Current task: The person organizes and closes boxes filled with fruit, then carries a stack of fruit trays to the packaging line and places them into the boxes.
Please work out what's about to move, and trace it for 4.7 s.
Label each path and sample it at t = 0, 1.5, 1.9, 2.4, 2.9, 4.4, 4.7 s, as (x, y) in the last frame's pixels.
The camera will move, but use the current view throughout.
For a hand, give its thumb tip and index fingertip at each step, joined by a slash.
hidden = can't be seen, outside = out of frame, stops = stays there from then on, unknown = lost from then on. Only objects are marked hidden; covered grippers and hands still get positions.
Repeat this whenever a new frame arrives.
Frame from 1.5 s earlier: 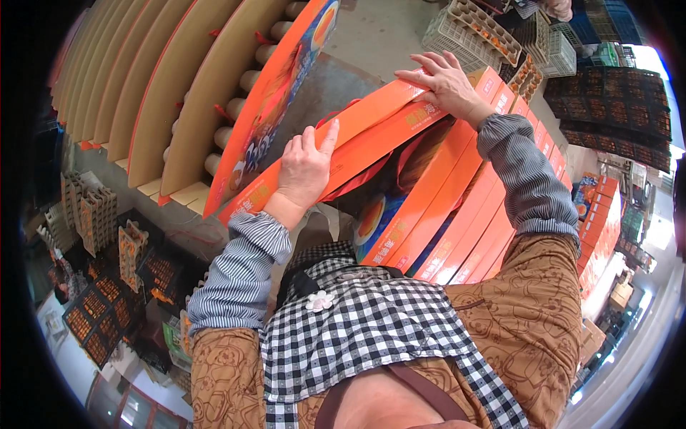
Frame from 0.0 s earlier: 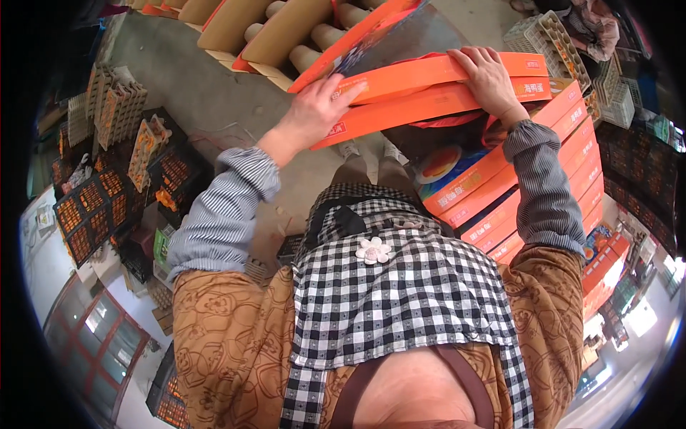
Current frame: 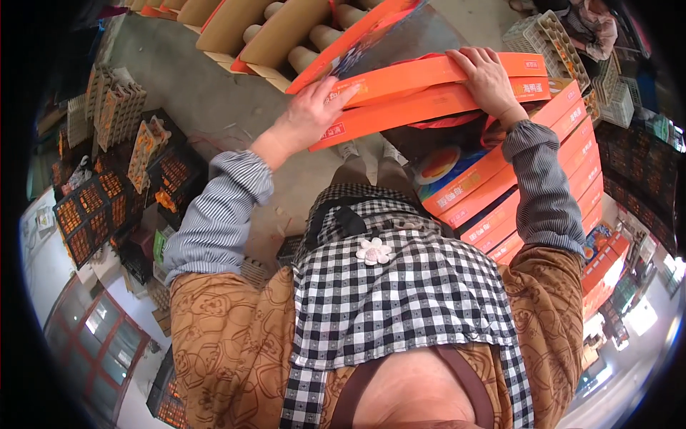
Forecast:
orange cardboard gift box: (418, 91) (441, 88) (436, 88) (414, 93) (475, 112) (492, 111) (492, 111)
orange cardboard gift box: (311, 34) (311, 34) (311, 34) (311, 34) (311, 34) (395, 45) (387, 43)
left hand: (333, 108)/(355, 84) (391, 124)/(409, 76) (342, 141)/(354, 86) (333, 142)/(343, 101) (418, 183)/(428, 144) (269, 122)/(266, 109) (273, 117)/(272, 105)
right hand: (466, 73)/(451, 49) (507, 45)/(514, 28) (524, 48)/(537, 34) (408, 76)/(408, 54) (497, 53)/(506, 35) (531, 65)/(554, 47) (517, 49)/(517, 37)

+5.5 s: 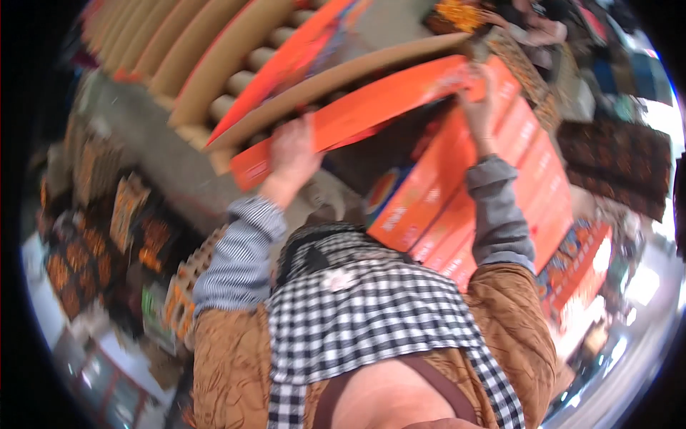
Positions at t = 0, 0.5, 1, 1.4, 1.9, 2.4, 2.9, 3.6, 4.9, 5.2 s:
orange cardboard gift box: (348, 105) (353, 102) (360, 108) (351, 101) (350, 101) (354, 101) (352, 101) (366, 103) (371, 100) (386, 97)
left hand: (322, 147)/(312, 110) (310, 146)/(304, 126) (317, 155)/(312, 140) (315, 159)/(309, 138) (229, 158)/(231, 148) (234, 161)/(224, 149) (308, 114)/(319, 87) (332, 132)/(334, 90) (334, 119)/(341, 85) (335, 117)/(347, 84)
right hand: (457, 90)/(473, 68) (417, 111)/(408, 79) (482, 63)/(476, 61) (451, 61)/(456, 60) (452, 63)/(457, 61) (452, 63)/(456, 61) (450, 60)/(454, 57) (449, 62)/(453, 63) (448, 61)/(451, 63) (465, 62)/(474, 41)

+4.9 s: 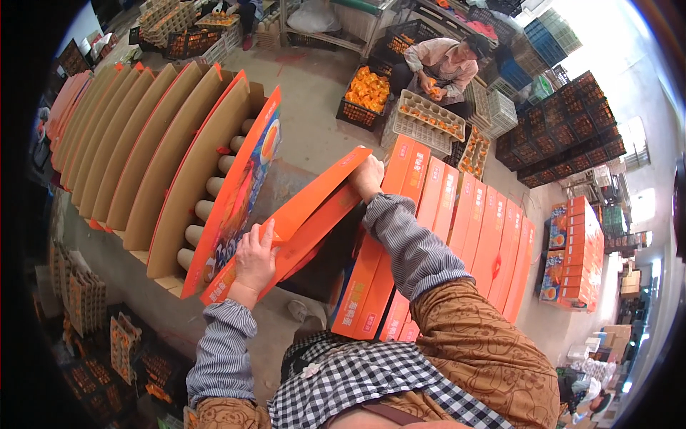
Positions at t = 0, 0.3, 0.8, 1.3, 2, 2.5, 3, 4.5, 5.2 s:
orange cardboard gift box: (300, 223) (309, 217) (281, 240) (289, 232) (305, 220) (305, 221) (303, 223) (283, 245) (279, 244)
left hand: (276, 251)/(271, 221) (276, 249)/(274, 220) (278, 248)/(269, 219) (285, 238)/(270, 214) (281, 240)/(275, 213) (283, 230)/(287, 205) (282, 232)/(286, 207) (231, 289)/(239, 268) (251, 274)/(242, 247)
right hand: (352, 160)/(356, 159) (362, 157)/(362, 134) (296, 236)/(276, 213) (294, 222)/(282, 215) (316, 202)/(297, 196) (346, 185)/(323, 175) (348, 182)/(328, 170) (307, 211)/(284, 203) (305, 211)/(282, 203)

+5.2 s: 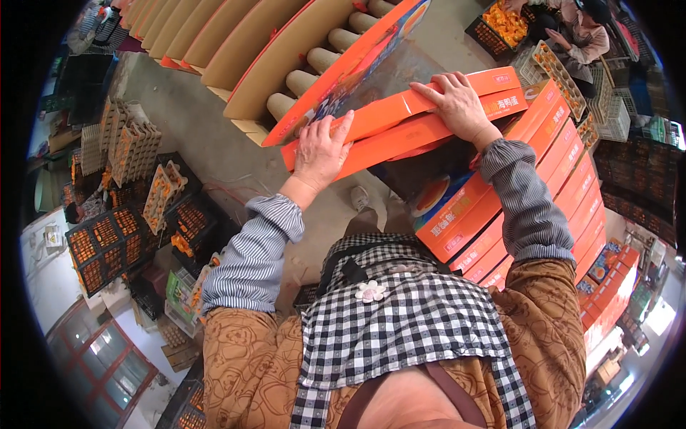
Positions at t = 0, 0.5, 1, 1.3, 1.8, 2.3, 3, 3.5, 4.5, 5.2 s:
orange cardboard gift box: (394, 123) (397, 122) (400, 122) (405, 120) (414, 118) (398, 121) (407, 116) (467, 141) (478, 130) (478, 130)
orange cardboard gift box: (305, 59) (305, 59) (305, 59) (305, 59) (305, 59) (305, 59) (305, 59) (305, 59) (354, 59) (364, 81)
left hand: (347, 145)/(350, 112) (362, 138)/(357, 106) (374, 165)/(363, 105) (365, 171)/(365, 110) (366, 166)/(369, 109) (366, 168)/(359, 112) (337, 189)/(345, 146) (426, 202)/(438, 179) (277, 140)/(270, 141) (282, 132)/(281, 116)
right hand: (436, 101)/(414, 82) (439, 100)/(415, 82) (425, 113)/(413, 83) (441, 83)/(441, 46) (454, 67)/(461, 44) (429, 74)/(435, 59) (401, 81)/(407, 78) (500, 62)/(508, 48) (404, 63)/(401, 62) (501, 87)/(492, 68)

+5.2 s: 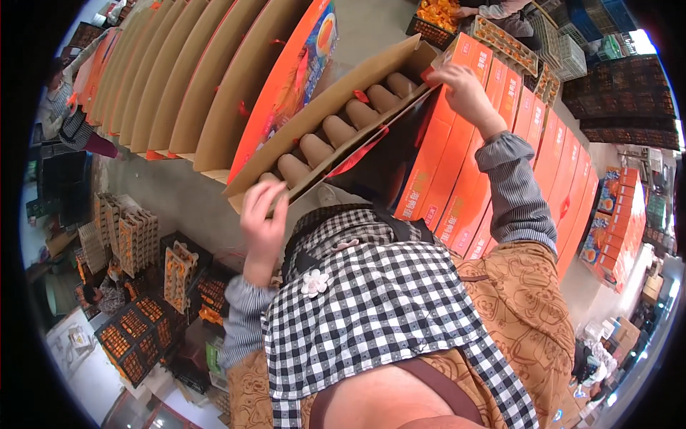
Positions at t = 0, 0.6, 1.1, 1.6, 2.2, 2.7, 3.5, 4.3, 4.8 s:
orange cardboard gift box: (334, 127) (378, 113) (368, 119) (329, 138) (339, 135) (338, 120) (332, 125) (352, 121) (337, 132)
left hand: (284, 199)/(279, 187) (415, 76)/(410, 77) (402, 65)/(410, 71) (233, 237)/(221, 225) (278, 214)/(269, 204) (313, 193)/(286, 161) (315, 186)/(294, 160) (333, 178)/(317, 163) (328, 185)/(314, 155)
right hand: (453, 89)/(439, 77) (434, 100)/(431, 92) (428, 86)/(427, 65) (438, 85)/(430, 73) (439, 72)/(438, 70) (409, 70)/(429, 68) (398, 121)/(378, 86) (446, 52)/(447, 46) (415, 63)/(419, 57)

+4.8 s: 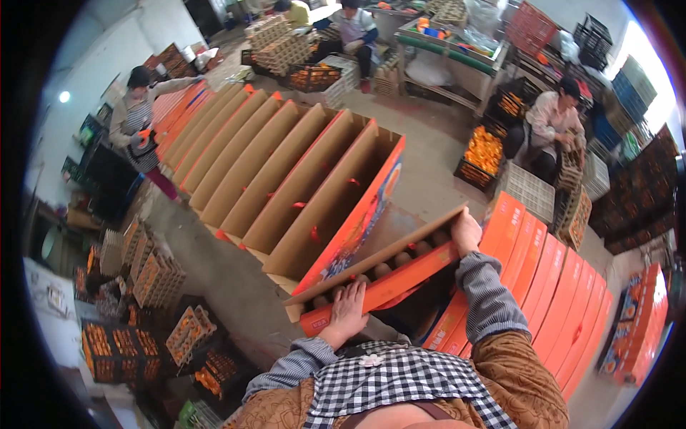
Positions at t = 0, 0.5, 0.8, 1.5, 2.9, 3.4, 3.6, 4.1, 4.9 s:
left hand: (369, 315)/(363, 288) (309, 304)/(309, 299) (307, 306)/(301, 301) (360, 286)/(359, 272) (374, 294)/(376, 269) (369, 291)/(371, 267) (378, 291)/(373, 264) (388, 284)/(380, 259) (386, 278)/(380, 254)
right hand: (461, 219)/(466, 213) (464, 221)/(468, 213) (463, 217)/(467, 211) (463, 215)/(467, 207) (394, 267)/(377, 249) (397, 272)/(381, 256) (394, 270)/(382, 256) (400, 269)/(386, 255) (400, 264)/(384, 253)

